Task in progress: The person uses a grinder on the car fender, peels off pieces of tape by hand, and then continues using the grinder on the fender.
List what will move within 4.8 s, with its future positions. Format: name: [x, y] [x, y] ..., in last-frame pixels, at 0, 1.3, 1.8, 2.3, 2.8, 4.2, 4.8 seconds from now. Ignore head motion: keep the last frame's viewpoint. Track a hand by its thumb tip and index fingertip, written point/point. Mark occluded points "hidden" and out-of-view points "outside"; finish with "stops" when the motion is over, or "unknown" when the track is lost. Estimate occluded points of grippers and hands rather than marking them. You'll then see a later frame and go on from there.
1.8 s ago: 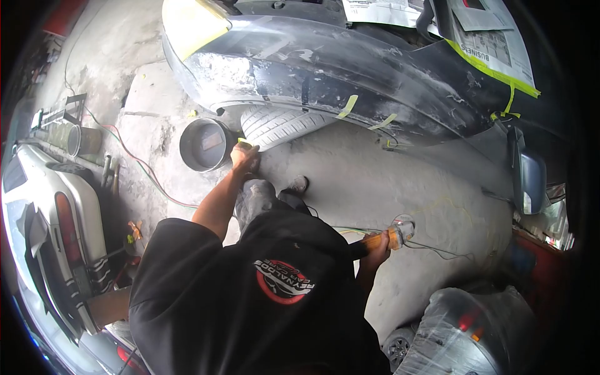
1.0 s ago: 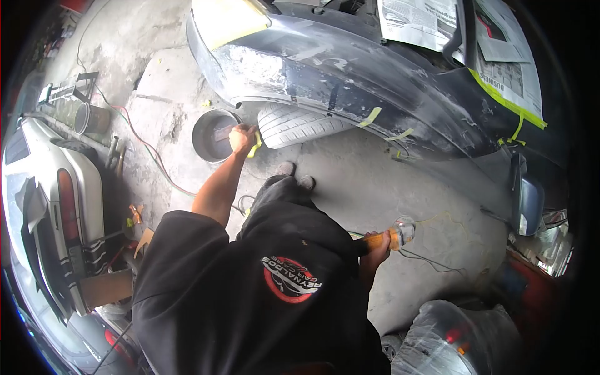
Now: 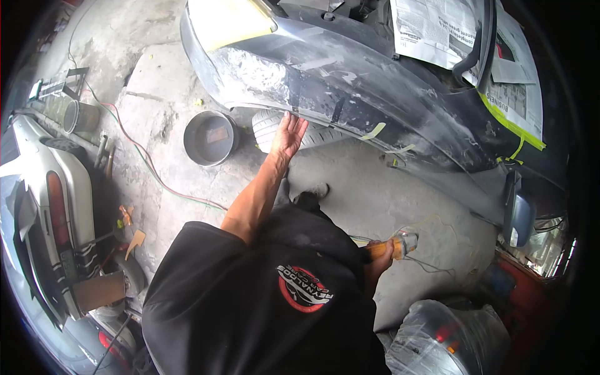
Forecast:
orange angle grinder: [393, 247] [400, 247] [404, 253] [411, 250] [413, 253] [407, 261] [402, 257]
strip of yellow-green masking tape: [373, 132] [373, 132] [377, 128] [380, 124] hidden [345, 142] [338, 138]
left hand: [287, 112]/[292, 111] [355, 147]/[352, 142] [381, 134]/[386, 127] [378, 134]/[379, 128] [378, 126]/[375, 120] [350, 146]/[347, 146] [313, 130]/[314, 134]
right hand: [392, 241]/[385, 242] [399, 243]/[391, 244] [402, 249]/[396, 248] [411, 246]/[404, 243] [413, 248]/[406, 246] [405, 257]/[399, 255] [400, 252]/[394, 249]

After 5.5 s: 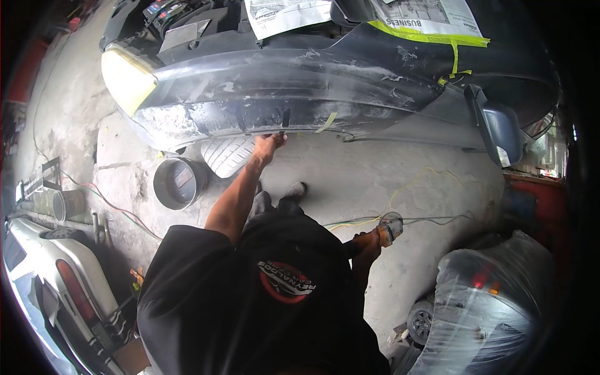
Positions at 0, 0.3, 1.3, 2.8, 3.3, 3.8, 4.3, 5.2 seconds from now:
orange angle grinder: [382, 234] [380, 238] [351, 229] [394, 224] [408, 234] [408, 229] [409, 229] [410, 234]
strip of yellow-green masking tape: [284, 137] [261, 145] [203, 167] hidden [225, 183] stops
strip of yellow-green masking tape: [327, 123] [327, 123] [327, 123] [327, 123] [329, 130] [329, 117] [316, 125] [298, 138]
left hand: [279, 130]/[281, 129] [278, 122]/[277, 118] [194, 171]/[194, 172] [303, 141]/[302, 138] [337, 129]/[336, 115] [337, 128]/[333, 127] [326, 110]/[329, 114] [292, 153]/[285, 156]
right hand: [374, 230]/[370, 232] [372, 234]/[368, 235] [345, 224]/[342, 228] [388, 222]/[384, 220] [402, 232]/[397, 230] [403, 228]/[400, 226] [404, 227]/[400, 227] [405, 231]/[399, 231]

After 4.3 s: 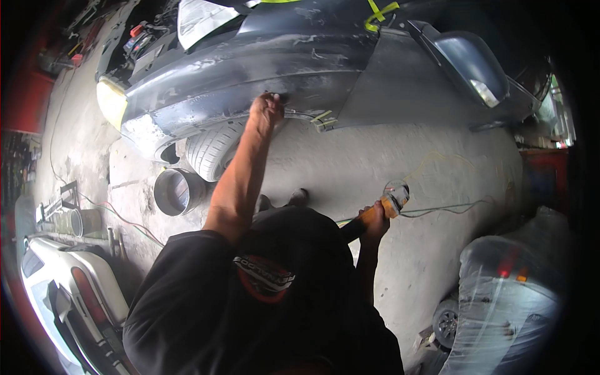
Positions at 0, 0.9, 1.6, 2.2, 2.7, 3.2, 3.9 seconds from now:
orange angle grinder: [386, 205] [390, 212] [391, 226] [382, 218] [352, 189] [327, 175] [315, 171]
strip of yellow-green masking tape: [264, 111] [259, 129] [276, 129] [248, 212] [228, 242] [220, 234] [208, 223]
left hand: [266, 94]/[267, 96] [252, 144]/[249, 148] [276, 126]/[276, 137] [236, 212]/[239, 211] [228, 246]/[225, 248] [223, 236]/[221, 237] [204, 220]/[208, 221]
right hand: [379, 203]/[376, 205] [381, 208]/[377, 210] [381, 223]/[380, 225] [373, 217]/[372, 219] [342, 188]/[343, 189] [316, 176]/[318, 178] [304, 171]/[308, 172]

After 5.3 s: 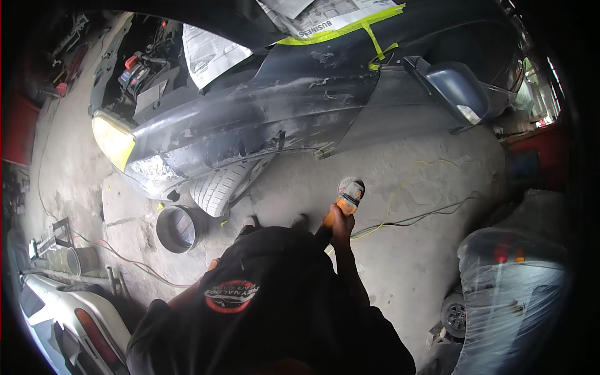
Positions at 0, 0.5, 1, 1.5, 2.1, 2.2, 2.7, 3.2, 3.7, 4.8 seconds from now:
orange angle grinder: [345, 204] [346, 204] [345, 209] [350, 212] [371, 224] [375, 225] [361, 198] [269, 162] [249, 153] [240, 148]
left hand: [225, 258]/[224, 258] [205, 255]/[209, 256] [192, 250]/[194, 249] [189, 200]/[176, 190] [289, 97]/[256, 78] [324, 99]/[296, 74] [334, 219]/[325, 208] [246, 213]/[256, 219] [235, 216]/[246, 220] [215, 210]/[230, 220]
right hand: [334, 205]/[335, 206] [336, 206]/[336, 206] [335, 210]/[335, 210] [340, 214]/[339, 216] [362, 228]/[361, 230] [366, 228]/[364, 230] [351, 199]/[348, 202] [252, 171]/[259, 166] [238, 159]/[243, 154] [225, 154]/[230, 152]

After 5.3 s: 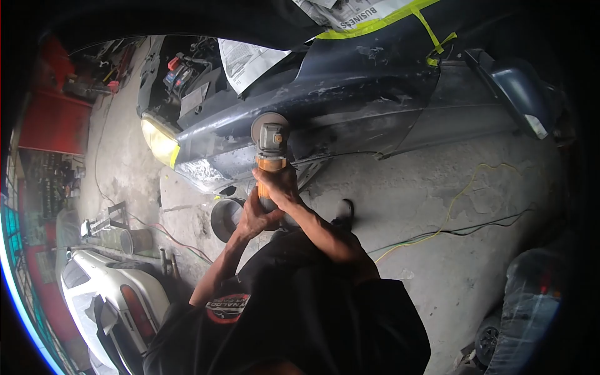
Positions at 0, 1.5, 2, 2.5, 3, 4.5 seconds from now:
orange angle grinder: [270, 159] [282, 154] [258, 158] [242, 161] [237, 159] [241, 163]
left hand: [284, 212]/[269, 187] [290, 206]/[283, 185] [278, 210]/[271, 191] [265, 212]/[258, 194] stops
right hand: [256, 170]/[262, 164] [264, 159]/[270, 157] [240, 169]/[260, 158] [228, 173]/[239, 163] [221, 171]/[237, 161] [230, 171]/[241, 161]

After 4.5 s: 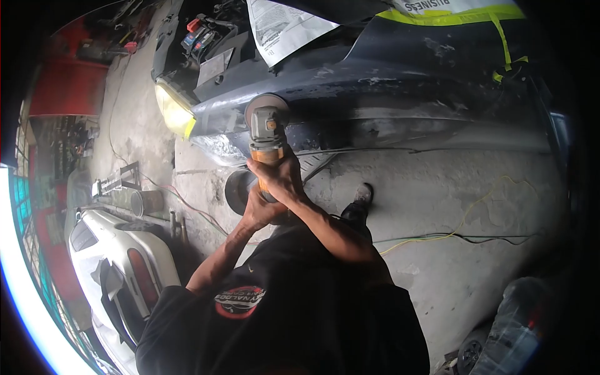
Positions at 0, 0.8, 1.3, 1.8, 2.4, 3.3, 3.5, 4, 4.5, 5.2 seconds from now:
orange angle grinder: [267, 149] [322, 148] [328, 149] [305, 147] [294, 147] [363, 147] [346, 152] [366, 149] [395, 146] [389, 150]
left hand: [290, 204]/[285, 183] [319, 204]/[311, 174] [331, 206]/[318, 174] [321, 207]/[313, 182] [316, 207]/[307, 185] [356, 202]/[344, 173] [352, 208]/[336, 176] [364, 205]/[349, 169] [381, 197]/[365, 161] [380, 199]/[368, 163]
right hand: [253, 160]/[267, 147] [298, 155]/[307, 152] [311, 154]/[315, 151] [289, 159]/[301, 145] [280, 160]/[292, 145] [347, 152]/[350, 145] [336, 157]/[339, 149] [352, 155]/[355, 144] [389, 147]/[383, 147] [382, 152]/[378, 148]

